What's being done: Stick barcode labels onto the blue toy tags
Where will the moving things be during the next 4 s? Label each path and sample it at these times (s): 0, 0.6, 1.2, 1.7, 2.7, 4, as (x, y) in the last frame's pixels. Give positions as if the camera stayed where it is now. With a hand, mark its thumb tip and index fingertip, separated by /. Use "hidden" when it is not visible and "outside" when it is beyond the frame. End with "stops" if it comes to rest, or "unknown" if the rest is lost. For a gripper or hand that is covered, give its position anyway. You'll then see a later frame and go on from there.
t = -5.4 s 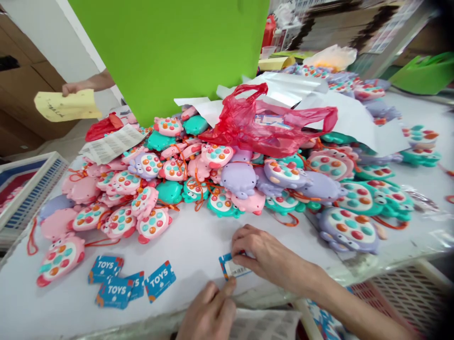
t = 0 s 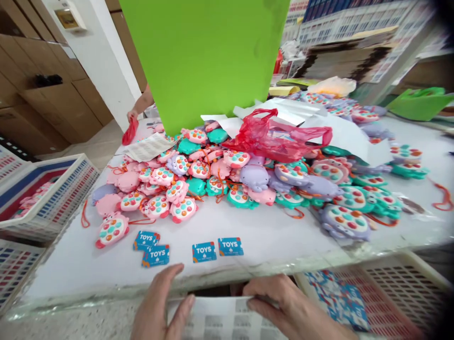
white barcode label sheet: (223, 320) (234, 319) (234, 320) (235, 321) (234, 322) (241, 319)
right hand: (251, 301)/(247, 312) (254, 308)/(234, 301) (241, 296)/(237, 301) (249, 314)/(233, 298) (247, 312)/(236, 307) (261, 308)/(245, 296)

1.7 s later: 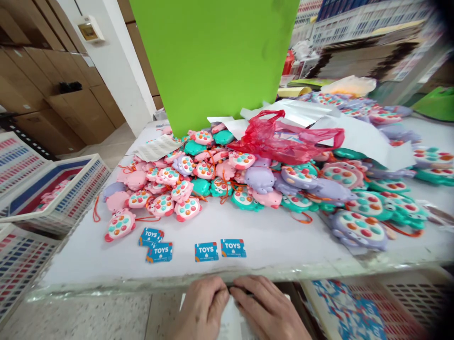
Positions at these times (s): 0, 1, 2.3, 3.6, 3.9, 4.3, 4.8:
white barcode label sheet: (233, 321) (232, 323) (238, 319) (240, 302) stops
left hand: (221, 290)/(227, 308) (223, 291)/(228, 310) (227, 291)/(225, 316) (227, 284)/(234, 297) (229, 283)/(234, 296) (229, 283)/(234, 296) (225, 286)/(235, 293)
right hand: (247, 314)/(231, 298) (245, 313)/(235, 307) (258, 309)/(243, 297) (236, 240)/(236, 249) stops

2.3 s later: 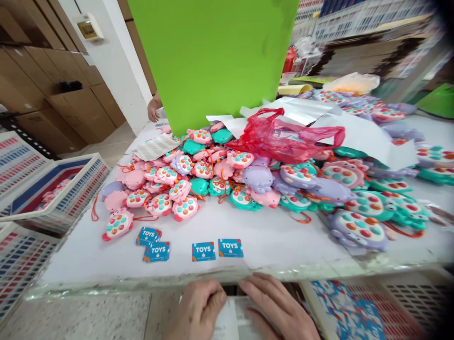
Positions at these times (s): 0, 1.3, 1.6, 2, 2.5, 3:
white barcode label sheet: (233, 320) (235, 302) (235, 302) (235, 302) (238, 303) (237, 296)
left hand: (222, 292)/(220, 316) (223, 284)/(230, 297) (225, 283)/(230, 296) (225, 283)/(230, 295) (221, 286)/(231, 293) (224, 276)/(230, 289)
right hand: (252, 311)/(238, 297) (233, 240)/(233, 248) (232, 240)/(232, 249) (232, 240)/(232, 249) (232, 240)/(232, 249) (231, 236)/(226, 224)

